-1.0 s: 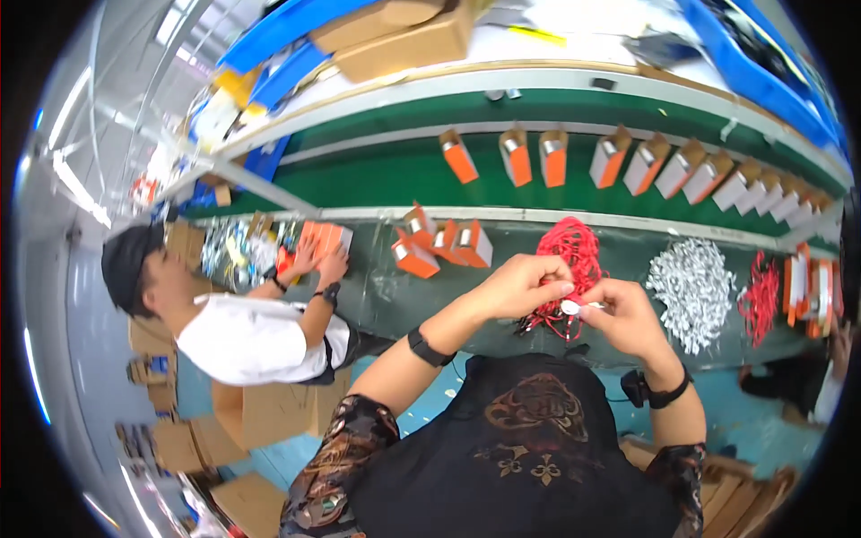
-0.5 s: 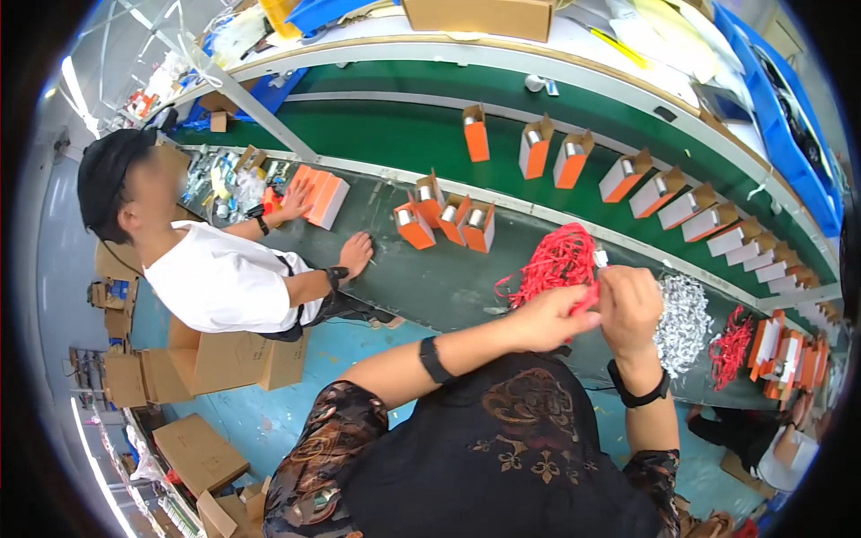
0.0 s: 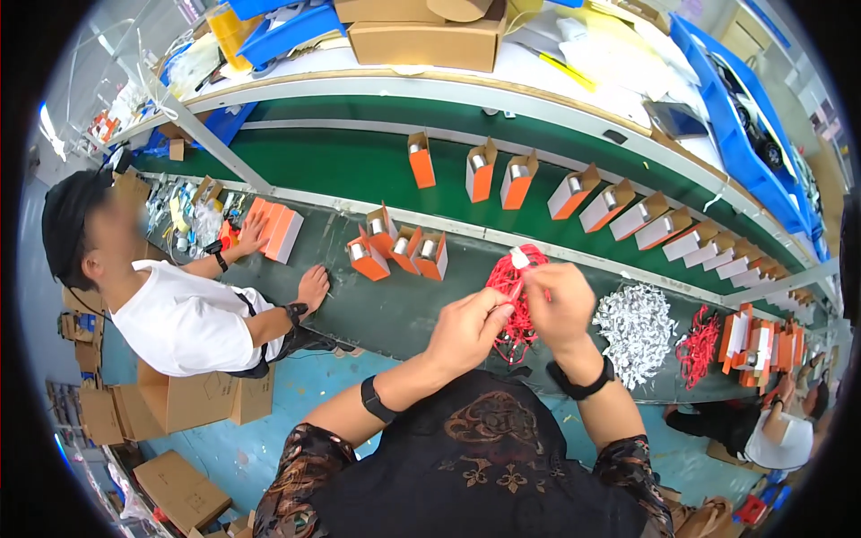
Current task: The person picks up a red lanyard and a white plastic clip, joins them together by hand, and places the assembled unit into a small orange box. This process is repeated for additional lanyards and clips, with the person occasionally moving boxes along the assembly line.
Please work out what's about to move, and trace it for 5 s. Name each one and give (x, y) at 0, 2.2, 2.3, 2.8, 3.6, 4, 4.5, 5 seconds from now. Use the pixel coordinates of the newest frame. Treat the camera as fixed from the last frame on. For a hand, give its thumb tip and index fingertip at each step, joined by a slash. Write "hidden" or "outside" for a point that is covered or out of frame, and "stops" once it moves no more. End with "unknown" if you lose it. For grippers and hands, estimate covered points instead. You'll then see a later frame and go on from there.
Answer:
red lanyard: hidden (504, 272) (537, 238) (564, 268) (603, 313) (489, 300) (534, 310) (539, 307)
white plastic clip: hidden hidden hidden hidden hidden hidden (576, 295) (542, 315)
left hand: (510, 310)/(505, 305) (429, 263)/(430, 246) (486, 276)/(490, 231) (560, 293)/(554, 225) (570, 329)/(564, 341) (499, 312)/(489, 313) (535, 312)/(527, 310) (539, 309)/(534, 305)
right hand: (531, 276)/(533, 278) (513, 268)/(515, 267) (521, 275)/(523, 274) (581, 282)/(587, 284) (656, 293)/(650, 291) (590, 326)/(591, 322) (584, 311)/(582, 301) (540, 320)/(537, 313)

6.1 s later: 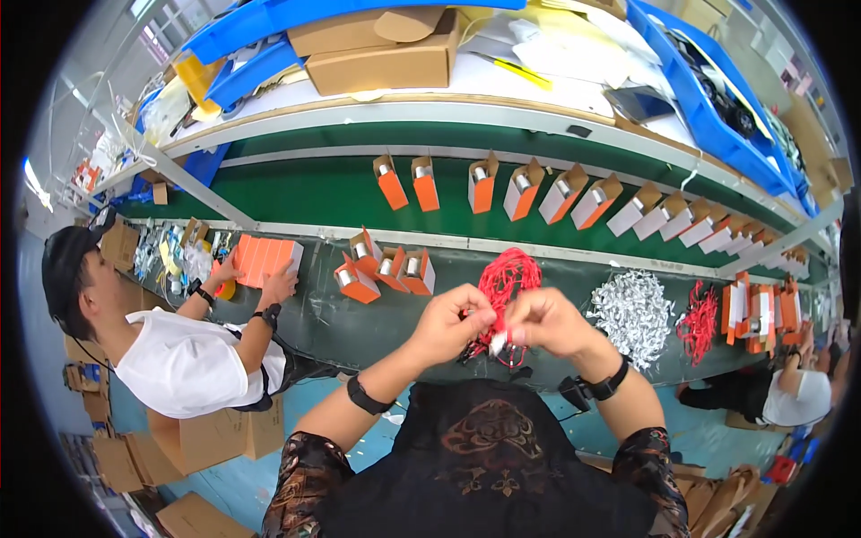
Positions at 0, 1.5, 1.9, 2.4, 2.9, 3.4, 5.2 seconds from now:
red lanyard: hidden hidden hidden (520, 276) (558, 281) (522, 313) (531, 345)
left hand: (492, 313)/(488, 313) (350, 173)/(339, 166) (338, 172)/(333, 176) (457, 274)/(463, 246) (539, 316)/(544, 313) (505, 313)/(501, 312) (515, 313)/(533, 316)
right hand: (509, 335)/(508, 330) (532, 333)/(531, 327) (519, 292)/(518, 290) (527, 283)/(527, 279) (595, 262)/(592, 265) (583, 319)/(583, 310) (536, 322)/(541, 313)

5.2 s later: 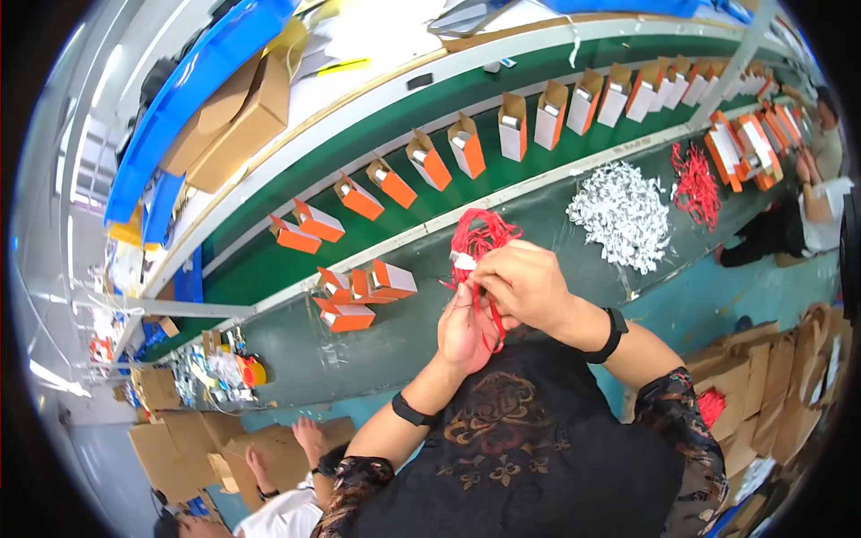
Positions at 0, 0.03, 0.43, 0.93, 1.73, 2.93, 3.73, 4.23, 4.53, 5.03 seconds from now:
red lanyard: (492, 309) (491, 313) (478, 340) (379, 349) hidden hidden hidden hidden hidden hidden
white plastic clip: (463, 261) (462, 259) (479, 360) (385, 328) hidden hidden hidden hidden hidden hidden
red lanyard: hidden hidden hidden hidden hidden (461, 256) (496, 278) (421, 316) (448, 297) (504, 291)
left hand: (466, 284)/(486, 278) (465, 284)/(487, 277) (471, 321)/(470, 318) (363, 302)/(361, 294) (293, 232)/(288, 230) (347, 301)/(340, 281) (490, 308)/(491, 326) (427, 322)/(422, 329) (435, 300)/(436, 312) (501, 280)/(502, 293)
right hand: (480, 287)/(479, 277) (483, 281)/(481, 271) (490, 347)/(492, 344) (382, 346)/(380, 340) (408, 265)/(388, 250) (471, 264)/(472, 258) (526, 266)/(516, 261) (581, 246)/(580, 242) (595, 238)/(593, 238) (586, 228)/(583, 227)

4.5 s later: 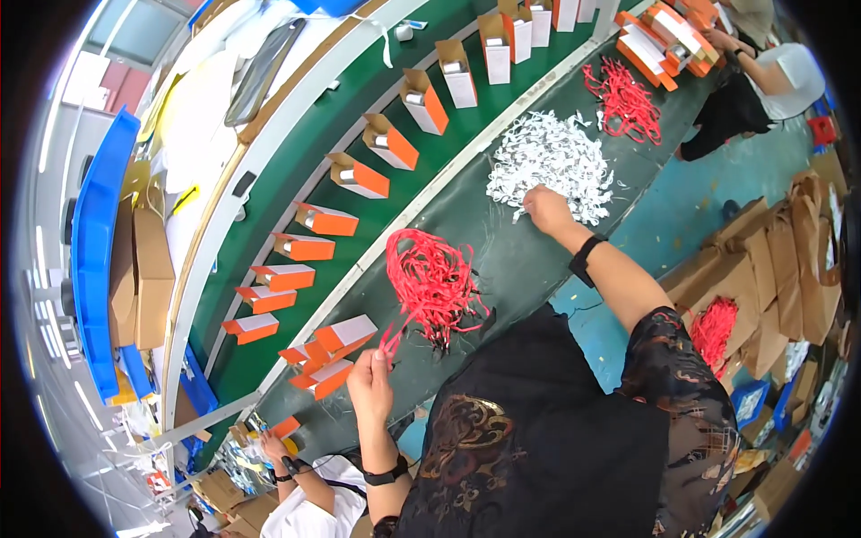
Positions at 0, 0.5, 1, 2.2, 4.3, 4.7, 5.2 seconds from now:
red lanyard: (390, 342) (429, 329) (419, 312) (356, 367) hidden hidden hidden
white plastic clip: (521, 211) (500, 232) (436, 313) (327, 356) hidden hidden hidden
left hand: (378, 352)/(386, 359) (420, 322)/(430, 329) (418, 314)/(418, 318) (346, 354)/(352, 344) (224, 337)/(226, 335) (260, 366)/(258, 360) (354, 376)/(348, 369)
right hand: (529, 206)/(528, 206) (501, 217)/(498, 217) (431, 330)/(422, 307) (358, 364)/(340, 362) (462, 275)/(458, 266) (428, 276)/(429, 260) (398, 266)/(398, 264)

